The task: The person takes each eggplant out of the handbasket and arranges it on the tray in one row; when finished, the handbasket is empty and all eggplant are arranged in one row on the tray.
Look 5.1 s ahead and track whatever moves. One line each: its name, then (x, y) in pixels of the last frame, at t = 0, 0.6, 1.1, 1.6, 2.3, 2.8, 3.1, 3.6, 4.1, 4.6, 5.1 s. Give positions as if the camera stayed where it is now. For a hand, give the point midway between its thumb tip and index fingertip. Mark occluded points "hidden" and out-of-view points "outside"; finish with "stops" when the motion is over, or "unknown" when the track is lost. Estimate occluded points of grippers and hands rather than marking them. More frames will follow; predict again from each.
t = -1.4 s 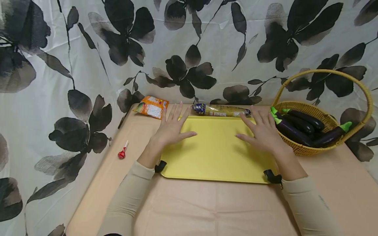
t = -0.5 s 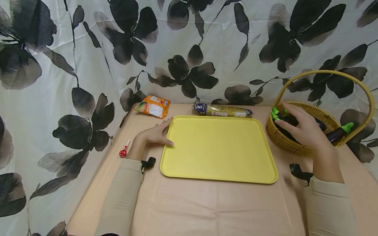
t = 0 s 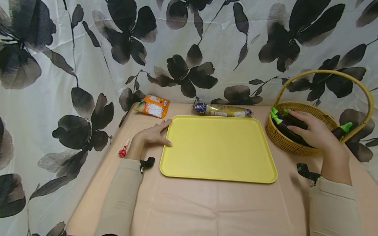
dark purple eggplant: (292, 132) (293, 132) (291, 129) (290, 119) (279, 116) (256, 116) (238, 119) (212, 123) (195, 128) (186, 135) (181, 137)
right hand: (288, 118) (288, 126) (287, 123) (286, 114) (277, 110) (254, 110) (236, 115) (208, 119) (190, 127) (180, 133) (175, 134)

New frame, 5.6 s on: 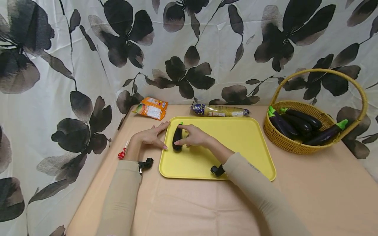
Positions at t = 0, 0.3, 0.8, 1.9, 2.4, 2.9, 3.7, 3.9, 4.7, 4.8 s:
dark purple eggplant: (297, 124) (297, 124) (297, 124) (297, 124) (297, 124) (297, 124) (294, 124) (294, 124) (294, 117) (294, 116)
right hand: (175, 134) (180, 132) (203, 129) (254, 109) (284, 105) (296, 112) (293, 121) (293, 121) (294, 115) (293, 114)

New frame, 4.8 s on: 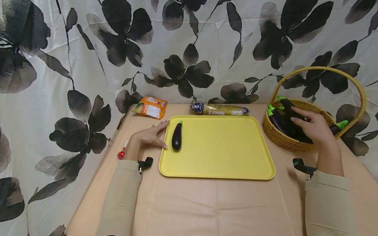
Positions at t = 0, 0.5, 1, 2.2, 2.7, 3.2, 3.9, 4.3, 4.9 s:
dark purple eggplant: (293, 113) (289, 110) (271, 114) (215, 127) (203, 132) (197, 135) (191, 137) (188, 138) (188, 138)
right hand: (292, 111) (289, 112) (272, 115) (213, 129) (200, 135) (193, 137) (186, 140) (184, 140) (192, 135)

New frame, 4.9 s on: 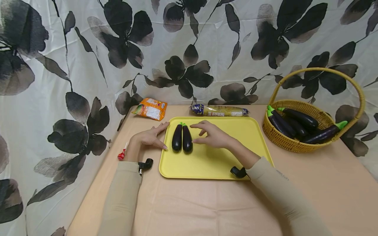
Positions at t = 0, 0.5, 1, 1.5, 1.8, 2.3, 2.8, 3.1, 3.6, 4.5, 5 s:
dark purple eggplant: (283, 123) (283, 123) (283, 123) (283, 123) (283, 123) (282, 122) (283, 122) (283, 122) (285, 121) (290, 113) (277, 112)
right hand: (190, 134) (214, 124) (240, 113) (268, 109) (277, 111) (279, 115) (278, 117) (279, 117) (282, 118) (286, 106) (275, 105)

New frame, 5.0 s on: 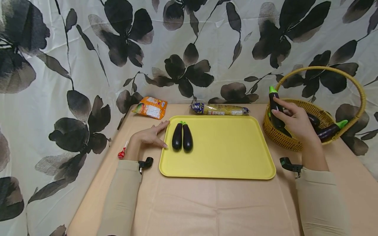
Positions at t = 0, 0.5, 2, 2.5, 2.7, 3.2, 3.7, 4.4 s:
dark purple eggplant: (276, 109) (254, 114) (208, 134) (204, 136) (202, 137) (199, 138) (196, 138) (196, 139)
right hand: (275, 104) (253, 108) (202, 132) (197, 133) (195, 134) (192, 134) (189, 136) (193, 131)

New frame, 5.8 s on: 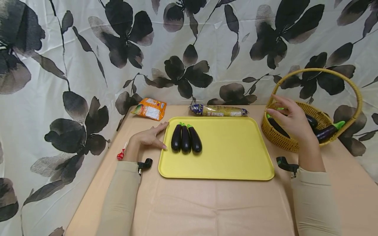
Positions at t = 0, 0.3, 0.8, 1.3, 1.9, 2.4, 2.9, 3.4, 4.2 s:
dark purple eggplant: (278, 127) (278, 127) (278, 127) (278, 127) (278, 126) (277, 126) (279, 123) (283, 115) (264, 111)
right hand: (270, 102) (278, 105) (279, 116) (278, 119) (279, 120) (277, 119) (277, 116) (282, 105) (265, 104)

